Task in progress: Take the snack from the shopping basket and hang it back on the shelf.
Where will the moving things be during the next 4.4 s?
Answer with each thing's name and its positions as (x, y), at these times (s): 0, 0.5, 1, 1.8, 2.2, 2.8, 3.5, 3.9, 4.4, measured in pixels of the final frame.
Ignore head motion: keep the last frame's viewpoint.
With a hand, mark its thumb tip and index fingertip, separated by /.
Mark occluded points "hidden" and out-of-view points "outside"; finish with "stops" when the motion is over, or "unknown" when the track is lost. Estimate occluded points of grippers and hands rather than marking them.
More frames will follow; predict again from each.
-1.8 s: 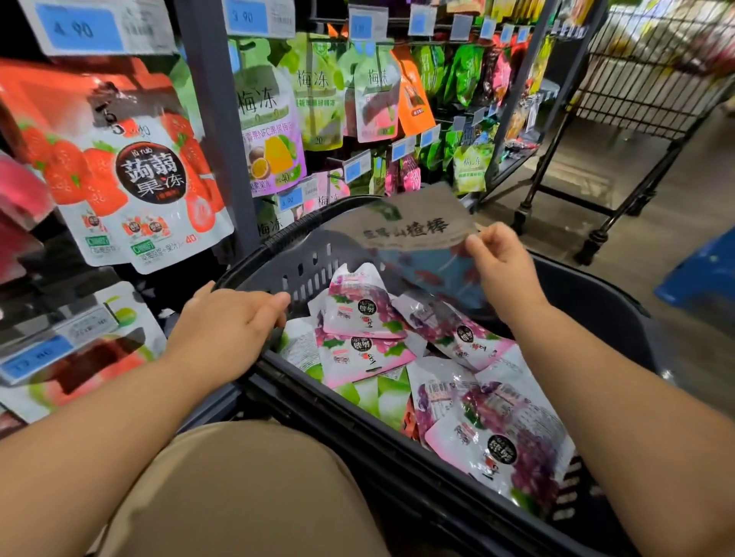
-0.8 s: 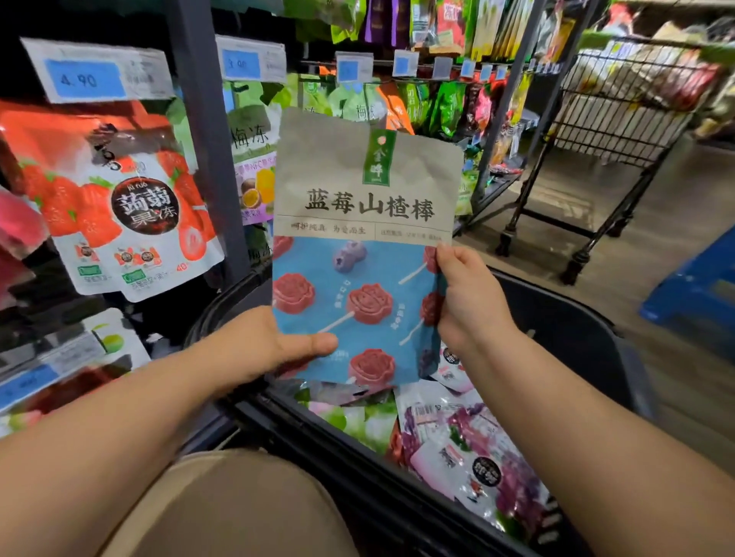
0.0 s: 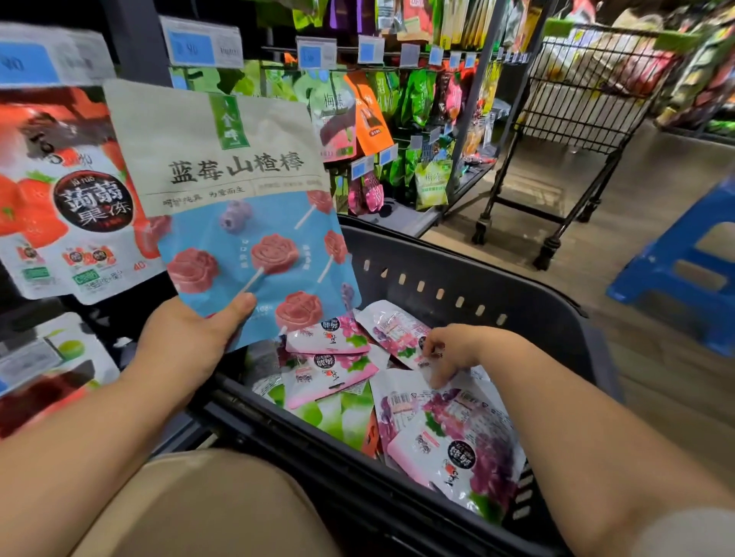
blue and beige hawthorn lollipop bag: (239, 212) (235, 210) (213, 208) (222, 214) (214, 210) (222, 213) (164, 217) outside outside
pink grape jelly pouch: (402, 335) (399, 333) (417, 314) (421, 328) (404, 320) (403, 317) (401, 282) (341, 213) outside
left hand: (250, 292)/(244, 300) (246, 289)/(240, 302) (237, 287)/(231, 317) (235, 289)/(228, 307) (228, 288)/(224, 302) (229, 291)/(224, 294) (175, 302)/(176, 304) outside outside
right hand: (432, 392)/(426, 360) (428, 354)/(435, 359) (437, 259)/(427, 260) (442, 315)/(432, 255) (412, 297)/(433, 278) (415, 299)/(420, 276) (403, 317)/(400, 318) (364, 267)/(364, 258) (158, 254)/(162, 242)

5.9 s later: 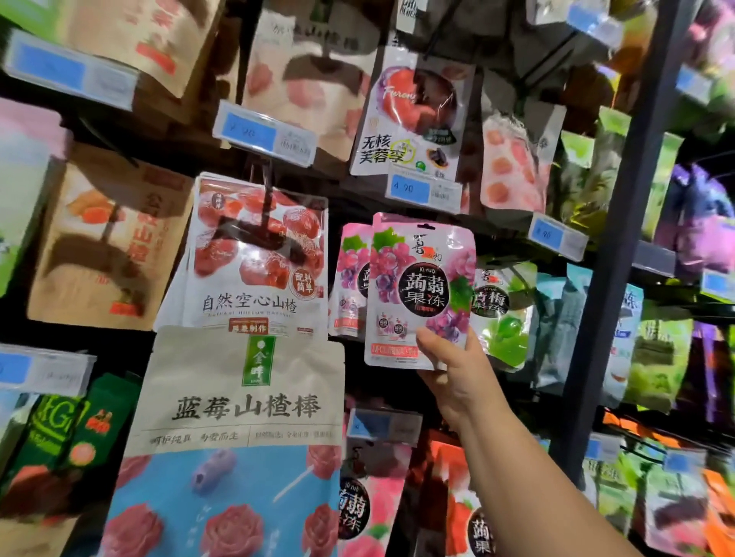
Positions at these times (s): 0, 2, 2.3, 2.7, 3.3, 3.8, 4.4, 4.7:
blue and beige hawthorn lollipop bag: hidden hidden (228, 536) outside (217, 546) (224, 532) (221, 515) (226, 505)

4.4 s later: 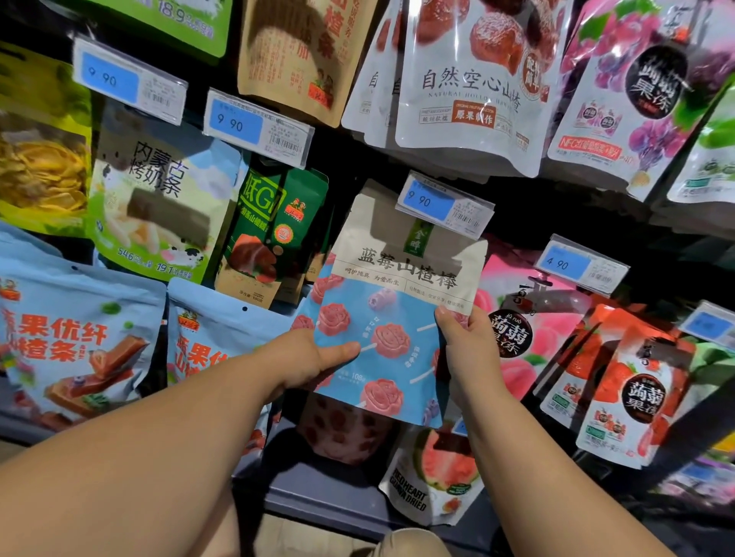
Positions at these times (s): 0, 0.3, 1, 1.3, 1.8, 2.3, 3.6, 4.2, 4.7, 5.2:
blue and beige hawthorn lollipop bag: (393, 308) (391, 303) (381, 303) (378, 300) (384, 297) stops
left hand: (361, 343)/(345, 353) (356, 339)/(347, 336) (355, 331)/(303, 291) (412, 383)/(411, 326) (663, 532)/(642, 513) (669, 544)/(672, 536) outside (703, 508)/(681, 496) (711, 516)/(688, 506) (710, 521)/(683, 499)
right hand: (433, 306)/(434, 301) (430, 309)/(435, 305) (438, 318)/(459, 321) (497, 359)/(507, 352) outside outside outside outside outside outside

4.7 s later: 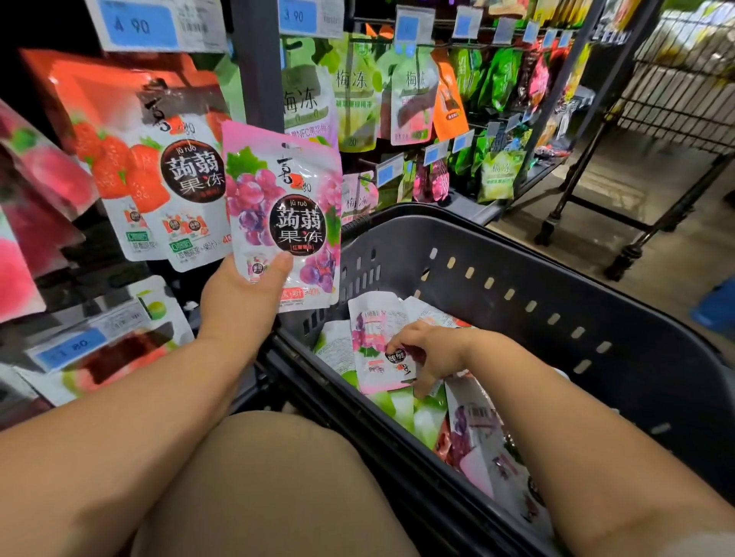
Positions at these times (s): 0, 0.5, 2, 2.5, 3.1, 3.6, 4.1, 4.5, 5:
pink grape jelly pouch: (285, 221) (289, 221) (292, 220) (184, 212) outside hidden hidden hidden hidden
pink grape jelly pouch: (385, 345) (399, 294) (419, 299) (416, 215) outside hidden hidden hidden hidden
left hand: (283, 248)/(271, 253) (286, 253)/(275, 247) (289, 253)/(281, 251) (200, 250)/(194, 243) outside unknown
right hand: (416, 394)/(387, 352) (419, 284)/(413, 282) (413, 353)/(411, 342) (396, 290)/(399, 271) (236, 125)/(248, 107) unknown

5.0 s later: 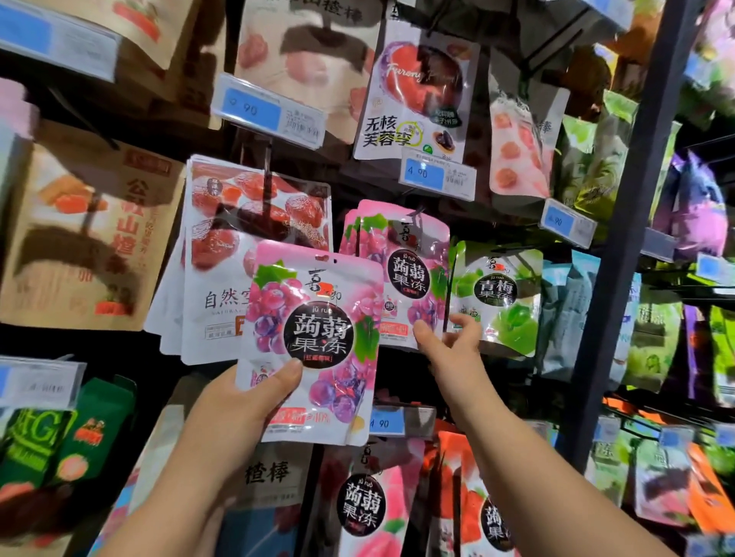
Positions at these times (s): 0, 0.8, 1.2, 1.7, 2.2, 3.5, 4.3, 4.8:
pink grape jelly pouch: (314, 342) (425, 308) (434, 274) (413, 287) (423, 272) (411, 277) (387, 277) (395, 272)
pink grape jelly pouch: (404, 276) (441, 194) (441, 194) (441, 194) (441, 194) hidden hidden hidden
left hand: (302, 366)/(306, 358) (424, 326)/(420, 330) (428, 275)/(419, 288) (411, 271)/(374, 269) (417, 272)/(391, 236) (407, 299)/(368, 246) (380, 286)/(348, 253) (387, 305)/(357, 273)
right hand: (411, 320)/(442, 314) (432, 329)/(472, 276) (444, 287)/(467, 244) (427, 283)/(437, 252) (439, 280)/(458, 241) (417, 304)/(440, 258) (397, 291)/(410, 263) (423, 302)/(424, 273)

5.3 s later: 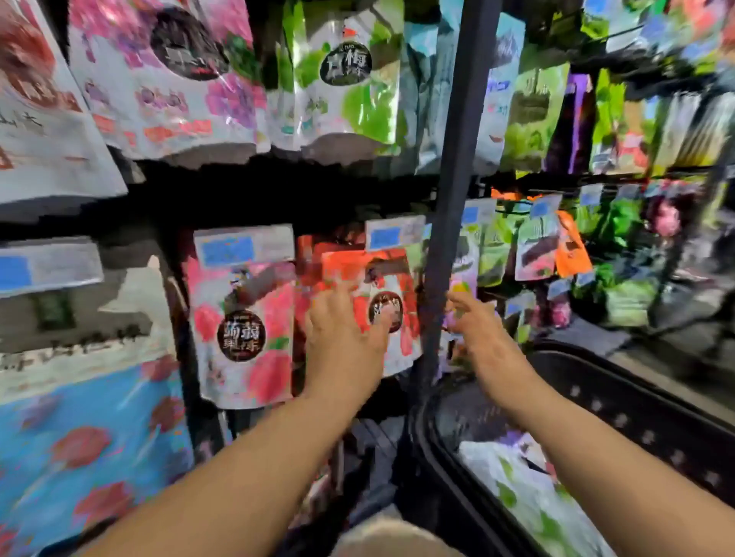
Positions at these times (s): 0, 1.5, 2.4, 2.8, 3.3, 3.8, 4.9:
green plum jelly pouch: (511, 482) (512, 500) (546, 450) (555, 428) (519, 401) (446, 367) (448, 370)
green plum jelly pouch: hidden hidden (564, 498) (564, 498) (564, 498) (564, 498) (580, 506)
left hand: (388, 304)/(354, 287) (482, 422)/(478, 432) (487, 423)/(479, 435) (497, 431)/(479, 431) (540, 448)/(521, 420) (462, 400)/(444, 385) (464, 402)/(442, 386)
right hand: (445, 318)/(420, 309) (525, 529)/(532, 521) (569, 425)/(573, 423) (577, 415)/(571, 408) (541, 384)/(530, 376) (551, 516)/(543, 493) outside/(520, 515)

